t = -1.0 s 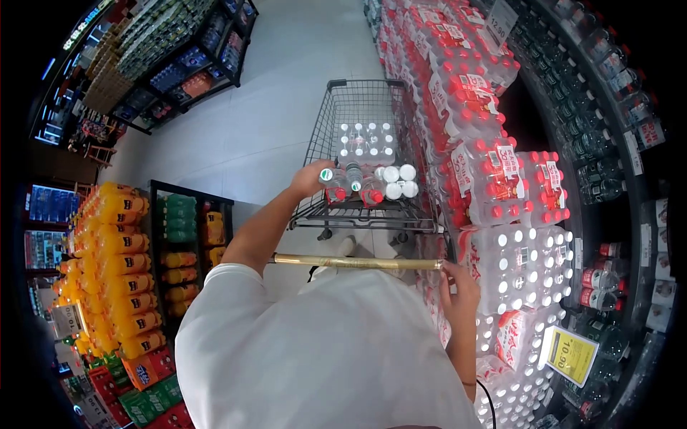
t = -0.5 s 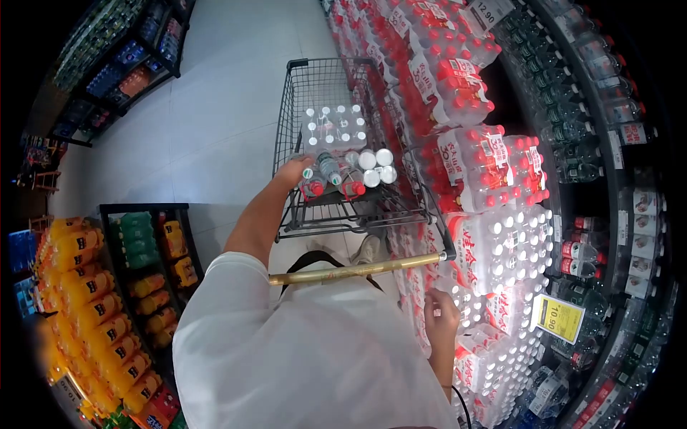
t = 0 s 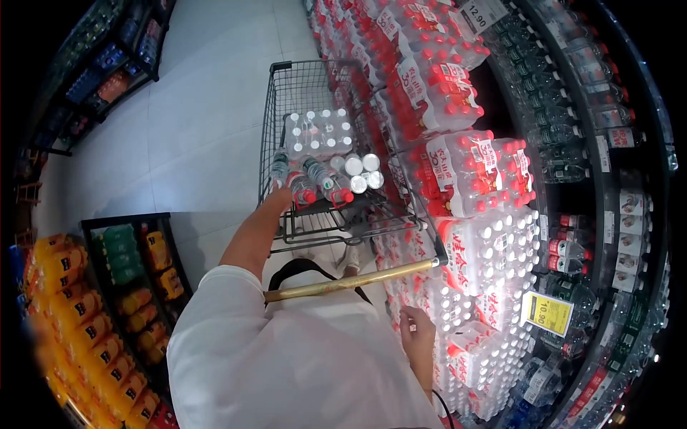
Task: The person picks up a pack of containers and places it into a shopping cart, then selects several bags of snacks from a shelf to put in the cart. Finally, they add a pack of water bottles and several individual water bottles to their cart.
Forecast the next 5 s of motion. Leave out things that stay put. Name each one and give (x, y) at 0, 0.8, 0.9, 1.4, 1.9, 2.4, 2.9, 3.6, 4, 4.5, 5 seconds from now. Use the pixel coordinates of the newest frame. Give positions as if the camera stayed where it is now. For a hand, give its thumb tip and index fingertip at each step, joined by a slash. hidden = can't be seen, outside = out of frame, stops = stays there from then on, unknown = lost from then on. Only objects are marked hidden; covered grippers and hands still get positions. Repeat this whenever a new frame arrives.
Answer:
wire shopping cart with gold handle: (327, 166) (335, 162) (335, 163) (335, 160) (323, 136) (306, 97) (302, 85) (307, 93) stops
small green-label water bottle: (279, 169) (265, 106) stops
large water bottle with white cap and white picture label: (631, 202) (631, 202) (631, 202) (631, 202) (631, 202) (631, 202) (631, 202) (631, 202) (631, 202) (629, 198) (638, 184)
left hand: (282, 205)/(288, 193) (263, 210)/(257, 223) (263, 211)/(259, 225) (268, 214)/(261, 219) (243, 176)/(238, 182) (228, 121)/(219, 120) (322, 120)/(318, 116) (325, 144)/(327, 135) (331, 151)/(336, 140) (337, 149)/(343, 141) (338, 148)/(343, 140)
right hand: (403, 316)/(405, 311) (413, 282)/(419, 261) (416, 279)/(417, 261) (420, 266)/(417, 255) (398, 235)/(395, 221) (379, 182)/(374, 168) (374, 152)/(371, 136) (552, 148)/(555, 142) (656, 215)/(662, 225) (649, 198)/(654, 206) (650, 189)/(656, 197)

